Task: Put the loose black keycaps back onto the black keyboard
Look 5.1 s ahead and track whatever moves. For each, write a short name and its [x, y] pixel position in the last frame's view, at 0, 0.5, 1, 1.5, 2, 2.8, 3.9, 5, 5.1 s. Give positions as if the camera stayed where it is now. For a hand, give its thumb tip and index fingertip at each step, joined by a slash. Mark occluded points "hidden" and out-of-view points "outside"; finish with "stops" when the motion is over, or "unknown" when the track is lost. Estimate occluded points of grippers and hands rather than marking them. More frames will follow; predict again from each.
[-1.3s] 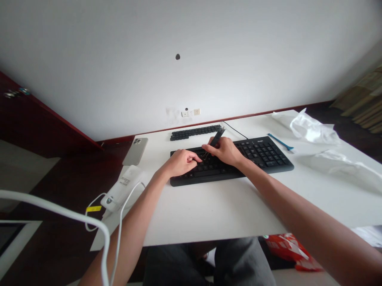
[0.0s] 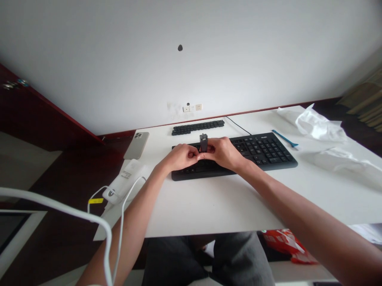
black keycap puller tool: [204, 145] [202, 139] [202, 143] [205, 138] [203, 143] [202, 139] [207, 143] [209, 139] [212, 139]
left hand: [198, 158]/[195, 163] [203, 160]/[199, 160] [203, 159]/[196, 162] [203, 160]/[199, 160] [203, 159]/[198, 161] [203, 159]/[199, 161] [203, 159]/[199, 161] [206, 158]/[203, 159] [206, 158]/[203, 159]
right hand: [196, 157]/[209, 154] [200, 148]/[205, 152] [200, 154]/[202, 153] [201, 150]/[201, 149] [202, 157]/[203, 154] [205, 155]/[204, 155] [207, 156]/[202, 157] [207, 156]/[205, 155] [207, 156]/[205, 154]

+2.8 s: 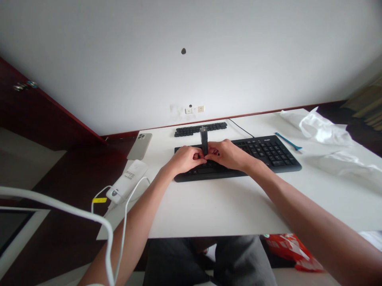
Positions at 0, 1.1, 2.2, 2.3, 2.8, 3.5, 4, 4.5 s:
black keycap puller tool: [205, 141] [210, 145] [212, 141] [215, 141] [218, 141] [210, 142] [212, 143] [217, 140]

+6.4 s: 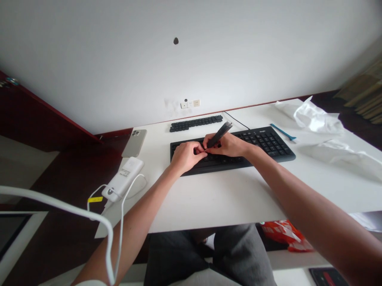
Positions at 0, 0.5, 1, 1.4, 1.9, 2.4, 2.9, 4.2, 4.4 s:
black keycap puller tool: [218, 136] [219, 129] [221, 127] stops
small black keycap: hidden [200, 144] [194, 150] [186, 141] [193, 147] [189, 145] [183, 136] [192, 129] [192, 129]
left hand: [206, 154]/[203, 155] [202, 149]/[200, 146] [202, 152]/[200, 154] [192, 141]/[192, 143] [197, 149]/[200, 146] [192, 148]/[195, 144] [181, 139]/[184, 136] [189, 130]/[191, 129] [190, 130]/[192, 129]
right hand: [208, 151]/[205, 149] [208, 143]/[206, 139] [212, 138]/[209, 134] stops

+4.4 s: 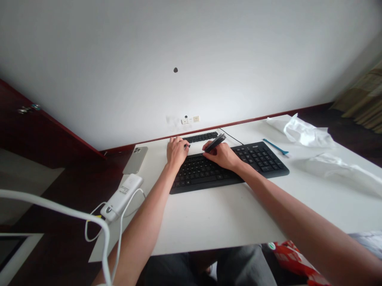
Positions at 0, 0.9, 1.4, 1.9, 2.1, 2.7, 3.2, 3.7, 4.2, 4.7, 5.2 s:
black keycap puller tool: [215, 144] [215, 143] [223, 139] [217, 141] [215, 142] [213, 145] [210, 150] [204, 154] [199, 158] [210, 149] [215, 147]
left hand: [187, 146]/[189, 145] [187, 145]/[189, 146] [210, 176]/[204, 162] [212, 187]/[206, 168] [212, 186]/[204, 169] [206, 174]/[201, 167] [205, 174]/[200, 169] [204, 172]/[200, 172] [201, 169]/[197, 172] [205, 169]/[202, 170] [204, 168]/[202, 168]
right hand: [206, 154]/[205, 151] [205, 153]/[204, 151] [206, 144]/[206, 147] [201, 149]/[206, 156] [200, 150]/[205, 158] [201, 155]/[204, 164] [200, 158]/[200, 168] unknown

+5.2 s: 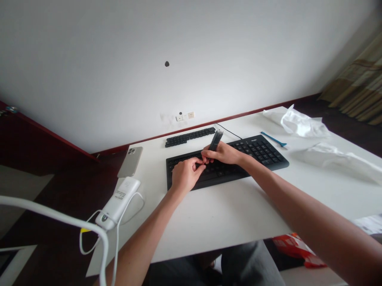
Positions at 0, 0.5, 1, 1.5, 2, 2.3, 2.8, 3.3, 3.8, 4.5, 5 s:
black keycap puller tool: [215, 143] [208, 155] [215, 145] [214, 143] [220, 138] stops
small black keycap: hidden hidden hidden [198, 162] [193, 162] [185, 157] [186, 160] [182, 154] [191, 144] [187, 143] [187, 142]
left hand: [204, 166]/[202, 166] [204, 166]/[201, 169] [205, 167]/[203, 167] [203, 165]/[201, 162] [200, 164]/[198, 165] [190, 157]/[190, 158] [192, 162]/[193, 161] [183, 157]/[185, 153] [190, 146]/[193, 144] [191, 144]/[191, 144] [188, 144]/[190, 143]
right hand: [202, 154]/[206, 162] [198, 164]/[203, 168] [203, 158]/[207, 164] [201, 152]/[205, 159] [207, 141]/[212, 151] stops

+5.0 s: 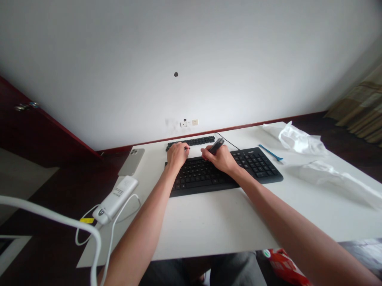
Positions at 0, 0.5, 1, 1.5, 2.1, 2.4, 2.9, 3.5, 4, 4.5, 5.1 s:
black keycap puller tool: [215, 148] [216, 148] [220, 142] [218, 146] [214, 148] [213, 149] [209, 154] [201, 160] [211, 156] [215, 159] [196, 159]
left hand: [187, 149]/[189, 149] [187, 149]/[189, 149] [192, 156]/[194, 158] [208, 180]/[203, 172] [211, 187]/[204, 172] [205, 176]/[201, 172] [201, 172]/[202, 174] [206, 174]/[200, 175] [207, 172]/[204, 171] [206, 172]/[202, 173] [201, 170]/[198, 174]
right hand: [203, 150]/[206, 159] [203, 150]/[206, 159] [206, 142]/[206, 154] [202, 148]/[204, 155] [200, 150]/[203, 162] [199, 153]/[204, 165] [197, 162]/[202, 171] [192, 165]/[209, 172] [200, 161]/[207, 170] [201, 163]/[205, 172] [194, 163]/[204, 169]

